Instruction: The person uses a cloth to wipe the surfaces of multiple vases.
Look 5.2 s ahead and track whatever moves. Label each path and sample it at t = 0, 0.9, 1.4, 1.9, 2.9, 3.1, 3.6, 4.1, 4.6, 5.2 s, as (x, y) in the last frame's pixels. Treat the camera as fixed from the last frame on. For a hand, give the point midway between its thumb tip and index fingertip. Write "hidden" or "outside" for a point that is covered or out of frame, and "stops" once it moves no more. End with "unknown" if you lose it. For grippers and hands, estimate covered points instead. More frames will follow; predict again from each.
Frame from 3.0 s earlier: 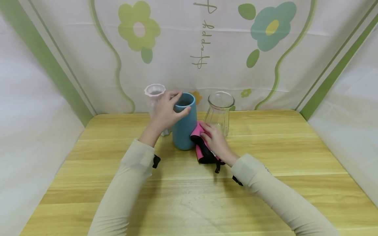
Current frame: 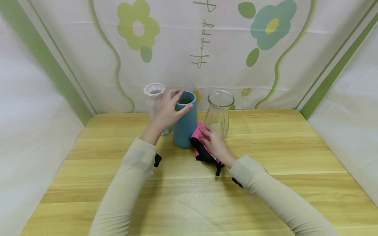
pink cloth with black trim: (203, 144) (201, 121) (202, 140) (203, 145) (200, 130) (200, 138) (202, 144) (202, 131) (199, 125) (200, 142)
right hand: (199, 132) (202, 106) (199, 127) (199, 131) (199, 115) (198, 124) (198, 132) (200, 115) (199, 110) (198, 131)

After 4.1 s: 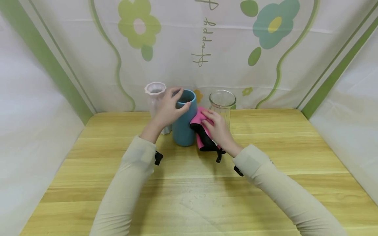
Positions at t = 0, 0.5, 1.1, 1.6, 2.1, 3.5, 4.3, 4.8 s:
pink cloth with black trim: (203, 130) (200, 125) (201, 142) (202, 141) (201, 123) (201, 136) (199, 134) (202, 146)
right hand: (201, 115) (200, 110) (199, 131) (200, 126) (202, 107) (198, 120) (197, 119) (197, 132)

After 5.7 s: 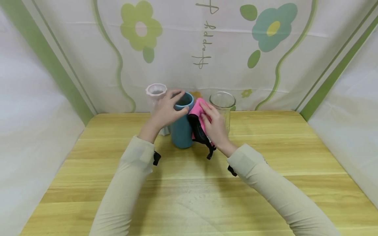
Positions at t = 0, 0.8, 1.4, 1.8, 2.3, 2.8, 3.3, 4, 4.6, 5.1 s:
pink cloth with black trim: (200, 123) (201, 144) (200, 129) (201, 122) (201, 130) (203, 144) (200, 125) (202, 146) (200, 134) (198, 128)
right hand: (200, 108) (198, 131) (200, 114) (201, 107) (199, 116) (200, 128) (201, 111) (199, 131) (199, 119) (197, 115)

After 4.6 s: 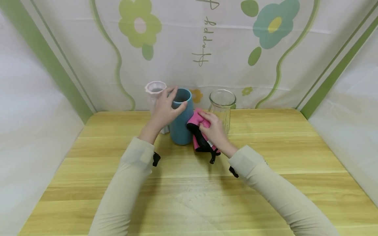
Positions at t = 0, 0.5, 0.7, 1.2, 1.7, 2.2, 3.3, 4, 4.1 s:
pink cloth with black trim: (200, 132) (198, 126) (200, 133) (201, 140) (198, 118) (200, 137) (198, 120) (201, 137) (201, 137)
right hand: (199, 117) (197, 113) (197, 120) (198, 126) (199, 107) (198, 125) (198, 108) (198, 125) (199, 123)

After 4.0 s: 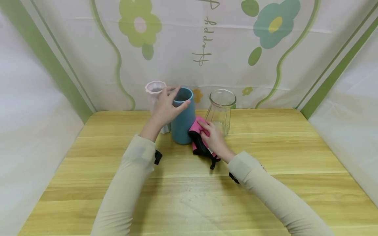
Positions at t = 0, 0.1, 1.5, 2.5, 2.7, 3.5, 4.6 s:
pink cloth with black trim: (201, 138) (201, 137) (201, 136) (199, 125) (200, 131) (202, 138) (216, 141)
right hand: (198, 125) (199, 123) (199, 124) (199, 112) (199, 119) (201, 125) (219, 130)

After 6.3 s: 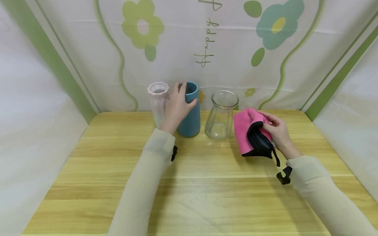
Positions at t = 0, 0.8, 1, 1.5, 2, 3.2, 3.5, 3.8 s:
pink cloth with black trim: (252, 133) (256, 129) (257, 130) (255, 128) (252, 127) (239, 130) (236, 133) (232, 134)
clear glass vase: (221, 115) (221, 115) (221, 115) (221, 115) (223, 116) (220, 124) (217, 126) (216, 126)
left hand: (191, 89) (222, 98) (229, 102) (229, 99) (227, 98) (225, 107) (222, 109) (221, 110)
right hand: (260, 117) (262, 113) (262, 116) (259, 115) (257, 115) (240, 118) (237, 120) (232, 121)

